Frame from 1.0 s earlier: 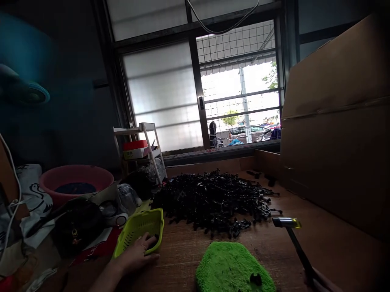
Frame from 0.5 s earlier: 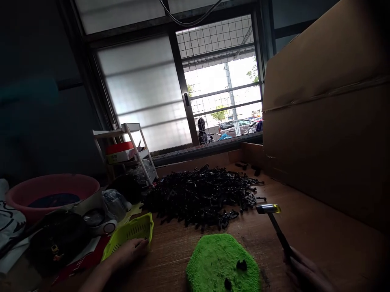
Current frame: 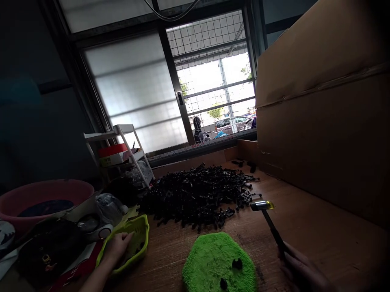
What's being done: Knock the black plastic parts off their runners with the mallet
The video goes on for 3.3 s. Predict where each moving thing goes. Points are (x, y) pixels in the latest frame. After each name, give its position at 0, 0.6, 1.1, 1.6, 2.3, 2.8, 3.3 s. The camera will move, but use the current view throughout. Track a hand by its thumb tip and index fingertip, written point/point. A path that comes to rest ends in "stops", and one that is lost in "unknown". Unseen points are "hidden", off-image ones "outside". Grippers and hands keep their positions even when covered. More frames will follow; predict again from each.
handful of small black plastic parts: (127, 240) (199, 256) (212, 260) (214, 263) stops
small black plastic cap: hidden hidden hidden hidden (188, 268) (199, 290) (199, 290)
left hand: (137, 232)/(127, 244) (213, 244)/(208, 260) (234, 263)/(228, 264) unknown

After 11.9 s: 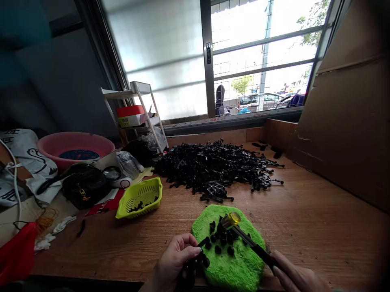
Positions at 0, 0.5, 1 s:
black plastic runner with parts: (195, 260) (196, 263) (188, 239)
left hand: (201, 248)/(197, 248) (203, 249)/(197, 249) (192, 234)/(189, 232)

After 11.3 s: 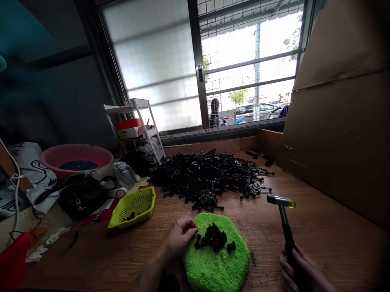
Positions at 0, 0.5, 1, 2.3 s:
left hand: (196, 229)/(196, 234) (198, 230)/(198, 233) (203, 247)/(200, 253) (192, 237)/(191, 237)

